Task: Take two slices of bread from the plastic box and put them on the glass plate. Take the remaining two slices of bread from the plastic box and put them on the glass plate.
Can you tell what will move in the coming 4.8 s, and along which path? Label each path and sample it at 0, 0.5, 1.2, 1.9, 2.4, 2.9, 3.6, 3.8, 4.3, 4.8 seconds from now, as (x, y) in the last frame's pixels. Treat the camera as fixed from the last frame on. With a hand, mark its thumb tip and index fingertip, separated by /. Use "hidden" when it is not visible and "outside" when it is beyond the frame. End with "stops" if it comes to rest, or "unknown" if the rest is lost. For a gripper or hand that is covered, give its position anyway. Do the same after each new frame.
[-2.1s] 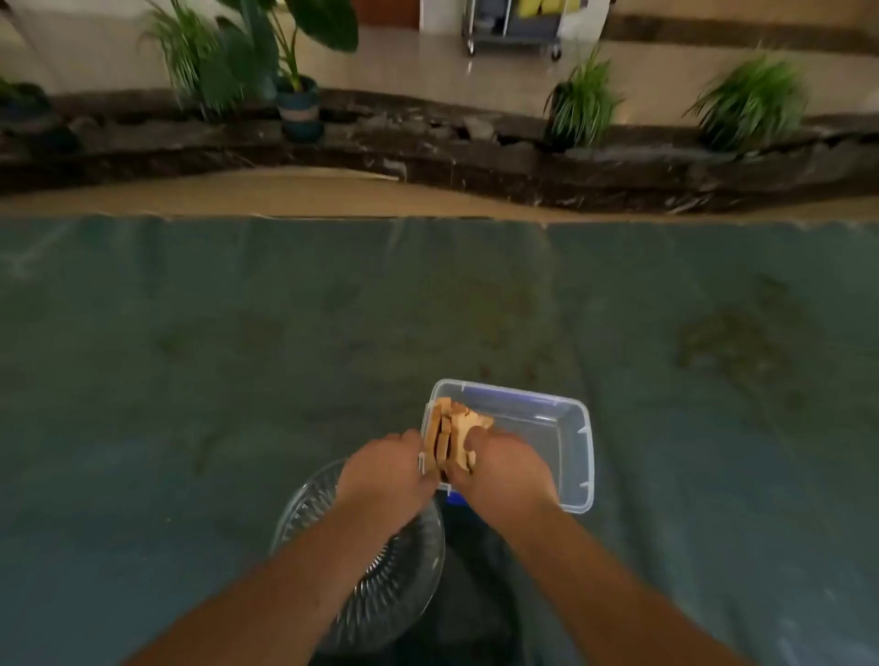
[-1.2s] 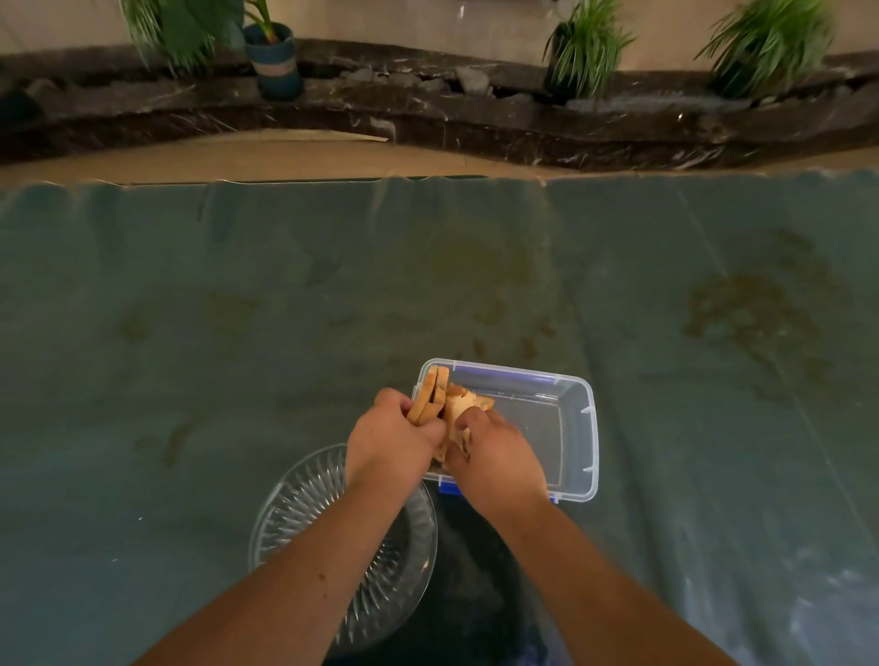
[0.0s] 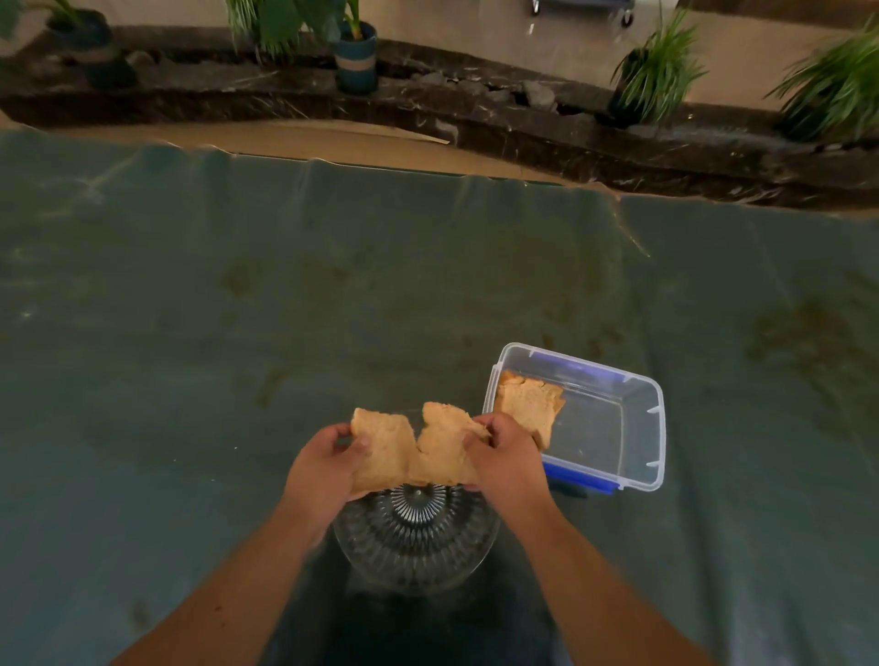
slice of bread: (382, 450) (387, 467) (390, 468) (392, 470) (382, 459) stops
slice of bread: (448, 446) (450, 473) (452, 473) (457, 473) (460, 458) stops
slice of bread: (522, 413) (522, 413) (522, 413) (522, 413) (522, 413) (522, 413) (539, 399) (542, 401) (539, 406) (531, 399)
slice of bread: (532, 409) (532, 409) (532, 409) (532, 409) (532, 409) (522, 395) (590, 415) (600, 417) (593, 418) (604, 418)
left hand: (362, 434)/(359, 431) (367, 449)/(362, 444) (371, 458)/(357, 437) (393, 456)/(374, 435) (464, 431)/(458, 433) (515, 388)/(511, 388) (579, 434)/(544, 380) (588, 444)/(536, 375) (562, 414)/(536, 378) (552, 405)/(543, 389)
right hand: (465, 430)/(467, 429) (466, 458)/(466, 452) (479, 466)/(479, 453) (488, 461)/(496, 452) (537, 394)/(538, 405) (512, 404)/(551, 374) (612, 408)/(616, 401) (622, 410)/(628, 398) (615, 408)/(619, 398) (615, 404)/(620, 400)

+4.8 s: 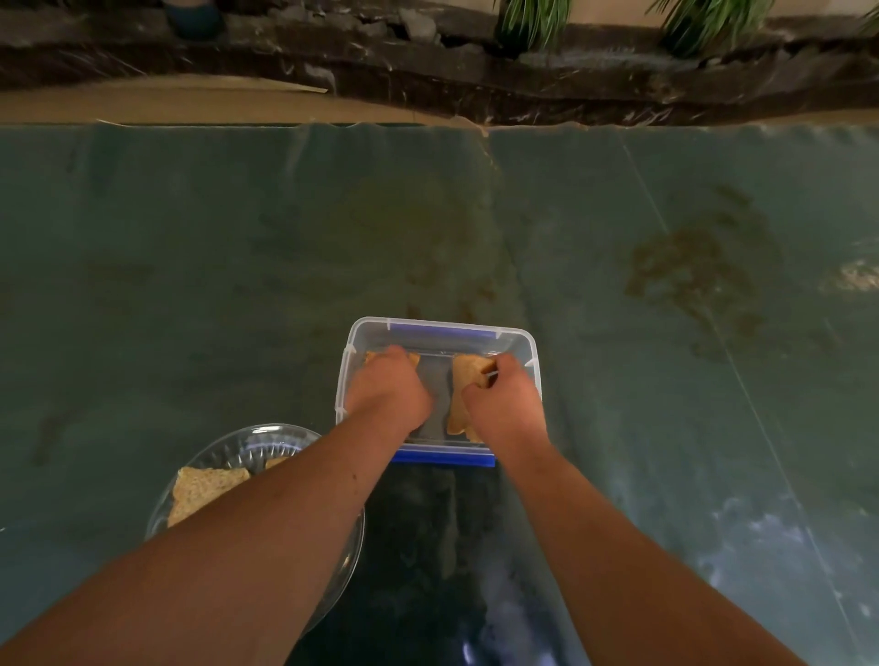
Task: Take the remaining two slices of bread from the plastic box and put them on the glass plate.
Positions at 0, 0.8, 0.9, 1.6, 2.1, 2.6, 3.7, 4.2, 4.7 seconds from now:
slice of bread: (205, 492) (205, 492) (205, 492) (205, 492) (205, 492) (215, 490) (217, 489) (215, 457) (216, 472)
slice of bread: (277, 464) (277, 464) (277, 464) (277, 464) (277, 464) (283, 484) (277, 474) (274, 445) (289, 456)
slice of bread: (391, 387) (122, 517) (115, 562) (141, 602) (138, 610) (121, 592) (121, 592) (121, 592) (125, 574)
slice of bread: (472, 394) (290, 489) (259, 539) (272, 574) (251, 582) (234, 565) (234, 565) (234, 565) (240, 543)
left hand: (415, 390)/(404, 373) (165, 470)/(179, 453) (168, 510)/(182, 490) (187, 544)/(162, 541) (200, 541)/(189, 543) (207, 506)/(200, 457) (210, 479)/(215, 470) (206, 447)/(218, 420) (241, 515)/(227, 474)
right hand: (476, 380)/(480, 374) (337, 448)/(341, 434) (308, 490)/(311, 474) (324, 518)/(339, 492) (314, 518)/(311, 502) (307, 484)/(316, 465) (303, 471)/(291, 449) (294, 446)/(277, 420) (280, 487)/(297, 449)

